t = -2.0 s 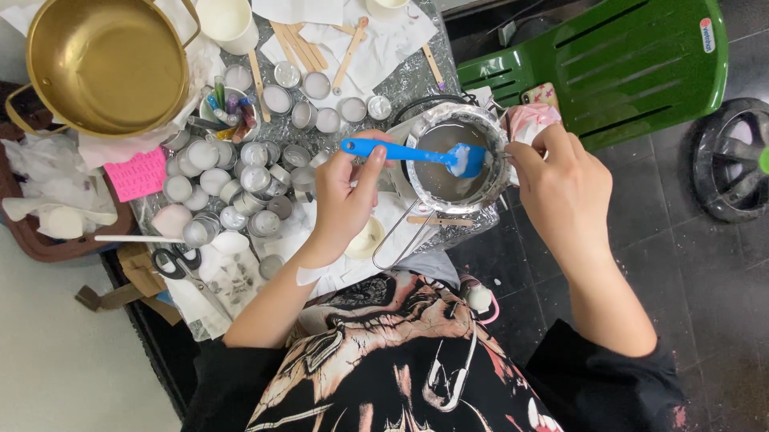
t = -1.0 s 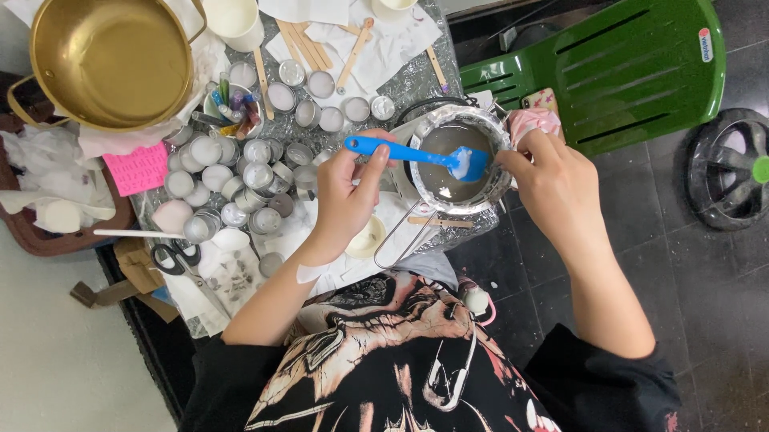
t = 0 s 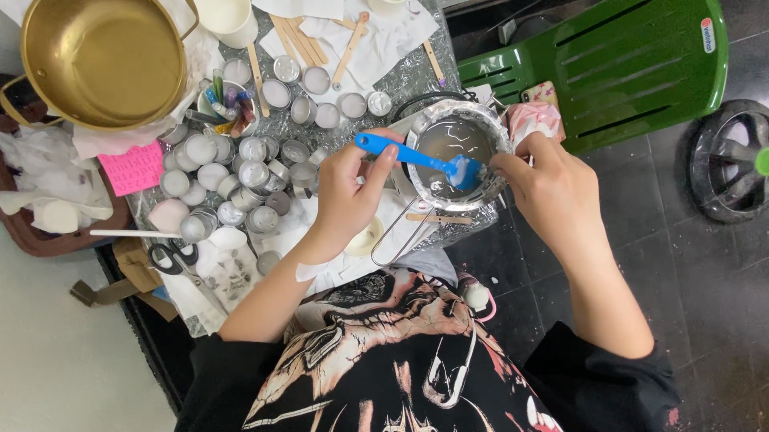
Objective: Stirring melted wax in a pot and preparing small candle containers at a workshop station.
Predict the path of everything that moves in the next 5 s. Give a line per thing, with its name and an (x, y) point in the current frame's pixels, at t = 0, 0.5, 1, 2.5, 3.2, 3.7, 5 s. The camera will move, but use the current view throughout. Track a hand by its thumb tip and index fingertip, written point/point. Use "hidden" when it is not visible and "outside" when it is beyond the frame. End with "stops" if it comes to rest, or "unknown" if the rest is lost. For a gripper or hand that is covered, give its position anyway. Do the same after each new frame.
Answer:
blue silicone spatula: (418, 157) (416, 157) (414, 155) (385, 162) (376, 159) stops
metal tweezers: (493, 172) (496, 177) (499, 177) (476, 162) (465, 151) (468, 145) (481, 140)
left hand: (393, 149)/(398, 142) (386, 148)/(393, 140) (381, 147)/(390, 139) (355, 165)/(355, 151) (348, 164)/(348, 150) stops
right hand: (501, 174)/(497, 163) (497, 181)/(506, 178) (499, 181)/(508, 178) (484, 158)/(488, 154) (468, 160)/(473, 155) (471, 156)/(475, 146) (485, 141)/(488, 137)

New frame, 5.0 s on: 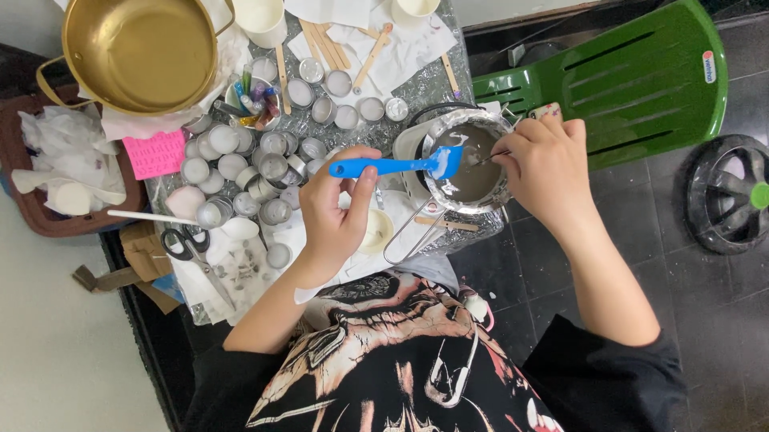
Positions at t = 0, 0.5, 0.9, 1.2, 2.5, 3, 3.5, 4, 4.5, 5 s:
blue silicone spatula: (399, 166) (398, 165) (396, 164) (391, 161) (428, 161) (421, 165) (434, 168) (422, 173) (426, 175) (427, 181)
metal tweezers: (495, 155) (481, 151) (471, 168) (481, 154) (539, 191) (536, 197) (534, 198) (532, 201) (530, 206) (528, 208)
left hand: (371, 167)/(372, 156) (369, 167)/(370, 155) (367, 167)/(368, 153) (358, 163)/(361, 152) (413, 159)/(411, 149) (412, 165)/(405, 158) (421, 169)/(419, 155) (427, 180)/(411, 169) (415, 182)/(408, 168) (412, 186)/(407, 174)
right hand: (499, 157)/(501, 153) (484, 151)/(487, 147) (478, 165)/(481, 159) (488, 156)/(488, 153) (532, 196)/(541, 191) (530, 203)/(539, 194) (527, 206)/(536, 196) (525, 207)/(534, 198) (522, 212)/(530, 202) (523, 214)/(530, 205)

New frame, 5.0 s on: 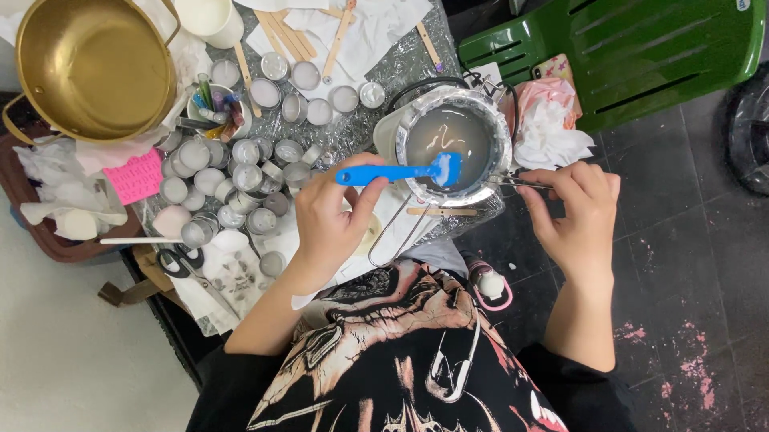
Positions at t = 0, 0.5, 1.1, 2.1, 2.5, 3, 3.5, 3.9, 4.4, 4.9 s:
blue silicone spatula: (400, 172) (408, 180) (404, 163) (405, 151) (405, 153) (393, 166) (407, 160) (408, 161) (402, 164) (392, 160)
metal tweezers: (525, 184) (521, 185) (521, 185) (497, 147) (492, 146) (498, 138) (489, 146) (477, 152) (486, 142) (484, 137)
small metal wick tab: hidden hidden hidden hidden hidden hidden (476, 150) (473, 148) (470, 146) (455, 145)
left hand: (385, 179)/(377, 168) (421, 187)/(396, 176) (401, 174)/(380, 163) (380, 157)/(372, 150) (381, 158)/(371, 151) (385, 180)/(364, 185) (399, 169)/(386, 167) (397, 170)/(385, 170) (389, 172)/(379, 167) (370, 167)/(363, 162)
right hand: (520, 190)/(526, 181) (516, 193)/(524, 182) (514, 193)/(522, 182) (501, 155)/(505, 143) (497, 150)/(498, 142) (503, 139)/(510, 138) (495, 149)/(496, 140) (490, 152)/(479, 146) (489, 144)/(489, 138) (488, 139)/(490, 130)

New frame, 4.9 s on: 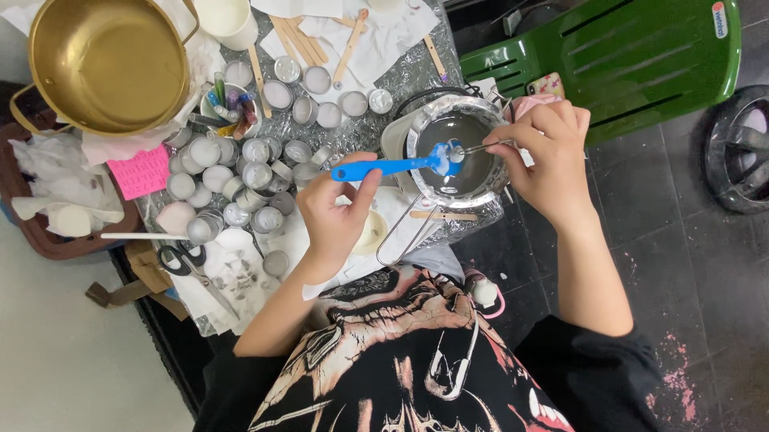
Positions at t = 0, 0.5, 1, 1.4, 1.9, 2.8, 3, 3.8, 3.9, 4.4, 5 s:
blue silicone spatula: (398, 166) (390, 163) (387, 160) (383, 158) (381, 162) (366, 161) (365, 165) (359, 170) (359, 168) (350, 159) (353, 164)
left hand: (376, 171)/(369, 166) (361, 168)/(359, 156) (344, 163)/(347, 153) (332, 161)/(340, 151) (325, 164)/(334, 153) (320, 174)/(318, 159) (324, 181)/(321, 168) (317, 185)/(314, 173) (317, 182)/(314, 171) (307, 181)/(304, 168) (311, 185)/(305, 171)
right hand: (488, 148)/(490, 140) (494, 145)/(496, 138) (492, 153)/(496, 148) (490, 161)/(493, 151) (508, 152)/(512, 147) (507, 150)/(487, 140) (472, 152)/(465, 145) (479, 149)/(469, 138) (467, 155)/(462, 145) (475, 148)/(466, 139) (468, 141)/(462, 133)

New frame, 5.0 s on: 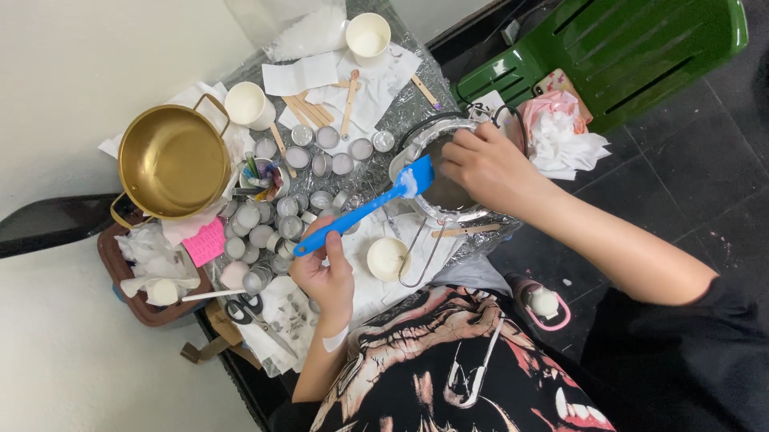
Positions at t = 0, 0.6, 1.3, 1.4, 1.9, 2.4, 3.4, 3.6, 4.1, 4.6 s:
blue silicone spatula: (365, 209) (362, 207) (363, 199) (362, 198) (328, 213) (294, 237) (398, 181) (400, 182) (407, 185) (409, 189)
metal tweezers: hidden hidden (468, 153) (469, 159) (448, 183) (389, 223) (543, 193) (544, 192) (538, 192) (521, 186)
small metal wick tab: hidden hidden (449, 156) (450, 165) (419, 187) (372, 231) hidden hidden hidden hidden
left hand: (331, 232)/(326, 221) (328, 232)/(322, 219) (321, 223)/(322, 211) (321, 223)/(323, 209) (285, 245)/(287, 230) (257, 272)/(257, 259) (398, 184)/(388, 177) (387, 182)/(382, 176) (381, 188)/(382, 179) (378, 189)/(382, 181)
right hand: (463, 171)/(456, 165) (475, 162)/(468, 154) (478, 156)/(474, 149) (478, 158)/(476, 150) (461, 173)/(452, 169) (400, 226)/(393, 214) (553, 200)/(558, 194) (554, 201)/(559, 194) (539, 198)/(547, 192) (520, 190)/(525, 182)

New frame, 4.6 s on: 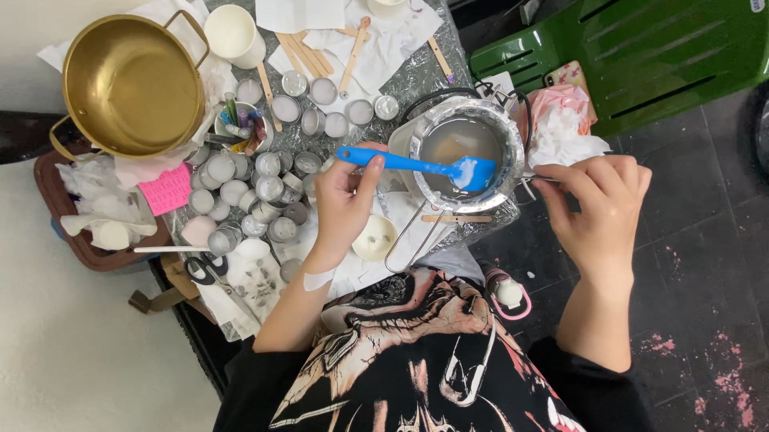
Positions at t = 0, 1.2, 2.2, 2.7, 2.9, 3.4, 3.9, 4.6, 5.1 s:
blue silicone spatula: (415, 164) (401, 158) (394, 147) (393, 148) (397, 148) (421, 162) (418, 144) (417, 147) (418, 150)
metal tweezers: (538, 178) (521, 165) (400, 218) (398, 219) (403, 218) (552, 191) (569, 196) (492, 171) (487, 175)
small metal wick tab: hidden (494, 168) (384, 225) (378, 226) (383, 227) hidden hidden hidden hidden
left hand: (379, 160)/(384, 151) (362, 165)/(364, 153) (366, 150)/(367, 137) (368, 153)/(367, 137) (370, 150)/(370, 137) (428, 173)/(416, 158) (402, 139)/(400, 131) (404, 144)/(399, 132) (404, 148)/(400, 135)
right hand: (535, 182)/(544, 175) (525, 166)/(531, 164) (407, 222)/(404, 215) (404, 223)/(401, 214) (407, 222)/(410, 212) (552, 200)/(559, 193) (564, 199)/(575, 196) (498, 176)/(497, 165) (493, 178)/(492, 171)

